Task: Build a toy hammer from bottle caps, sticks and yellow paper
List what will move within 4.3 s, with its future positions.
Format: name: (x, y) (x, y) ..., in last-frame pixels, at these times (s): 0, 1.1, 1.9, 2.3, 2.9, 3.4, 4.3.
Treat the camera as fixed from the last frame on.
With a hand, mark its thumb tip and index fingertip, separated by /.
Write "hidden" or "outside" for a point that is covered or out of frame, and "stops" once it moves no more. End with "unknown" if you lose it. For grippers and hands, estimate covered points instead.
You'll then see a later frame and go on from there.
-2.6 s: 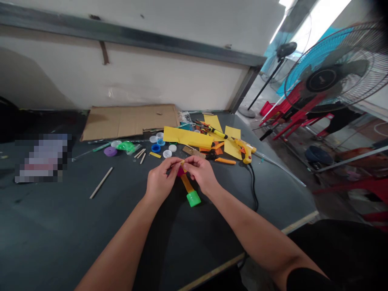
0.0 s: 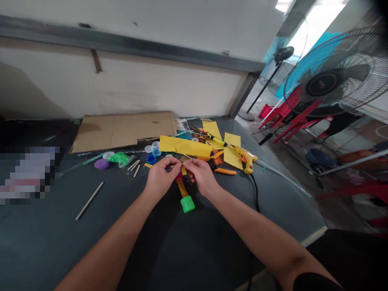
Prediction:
toy hammer with green and magenta caps and yellow handle: (183, 192) (173, 188) (172, 188) (175, 189) (175, 190) (172, 189) (176, 187)
small yellow paper strip: (184, 170) (174, 165) (177, 159) (177, 159) (178, 158) (175, 161) (174, 161)
short thin wooden stick: (176, 165) (166, 166) (168, 164) (172, 164) (173, 165) (169, 164) hidden
left hand: (181, 164)/(181, 167) (171, 162)/(173, 162) (173, 163)/(175, 162) (174, 164)/(175, 163) (175, 166)/(178, 163) (171, 163)/(172, 161) (170, 163)/(174, 160)
right hand: (183, 162)/(186, 169) (179, 162)/(172, 165) (177, 157)/(180, 158) (178, 157)/(180, 158) (178, 159)/(178, 155) (174, 165)/(173, 161) (173, 165)/(176, 165)

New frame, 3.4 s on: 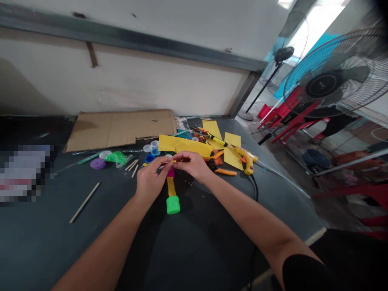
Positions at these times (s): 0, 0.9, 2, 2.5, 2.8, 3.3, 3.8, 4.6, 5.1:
small yellow paper strip: (175, 161) (174, 161) (175, 161) (177, 160) (177, 159) (175, 163) (174, 165) (175, 169) (175, 168)
right hand: (173, 165)/(172, 161) (172, 165)/(176, 165) (176, 163)/(176, 159) (184, 161)/(181, 162) (183, 155)/(184, 155) (176, 166)/(179, 164) (174, 169)/(178, 167) (173, 166)/(178, 163) (174, 166)/(177, 165)

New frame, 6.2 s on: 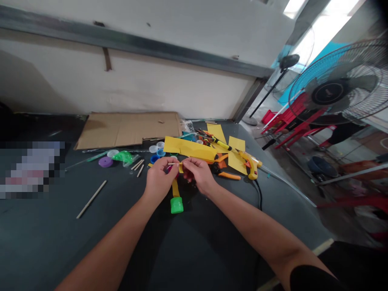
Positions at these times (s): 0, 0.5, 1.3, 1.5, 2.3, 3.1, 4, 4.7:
small yellow paper strip: (181, 168) (180, 168) (182, 162) (182, 162) (181, 158) (180, 164) (181, 162) (183, 160)
right hand: (183, 163)/(182, 166) (184, 168)/(181, 170) (183, 161)/(183, 162) (183, 161)/(184, 161) (182, 161)/(186, 158) (181, 166)/(178, 164) (184, 161)/(179, 160) (191, 151)/(187, 164)

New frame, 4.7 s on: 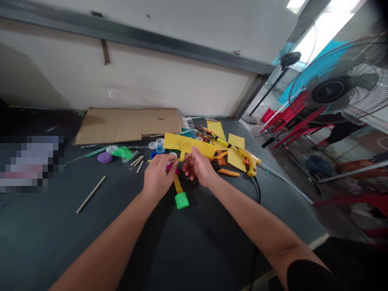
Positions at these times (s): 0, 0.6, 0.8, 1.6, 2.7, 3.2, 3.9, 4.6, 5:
small yellow paper strip: (182, 156) (182, 165) (183, 166) (181, 166) (181, 167) (183, 162) (182, 160) (182, 158) (181, 161)
right hand: (191, 147)/(187, 160) (181, 161)/(179, 156) (182, 161)/(182, 151) (180, 160)/(182, 160) (185, 165)/(181, 166) (183, 161)/(184, 161) (182, 160)/(186, 161) (182, 159)/(187, 150) (182, 160)/(184, 157)

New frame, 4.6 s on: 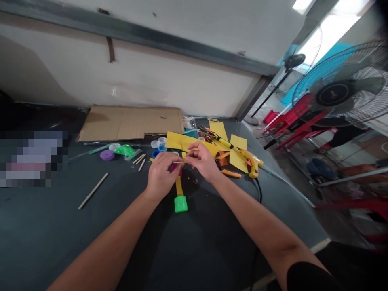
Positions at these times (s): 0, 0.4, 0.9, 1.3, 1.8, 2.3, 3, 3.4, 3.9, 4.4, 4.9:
small yellow paper strip: (184, 157) (184, 160) (183, 160) (183, 160) (183, 156) (185, 162) (184, 165) stops
right hand: (184, 159)/(189, 150) (184, 159)/(187, 156) (184, 160)/(183, 158) (185, 157)/(183, 159) (184, 161)/(185, 152) (185, 162)/(185, 160) (183, 160)/(184, 157) (183, 162)/(184, 162) (182, 157)/(187, 163) (181, 158)/(185, 163) (185, 161)/(184, 162)

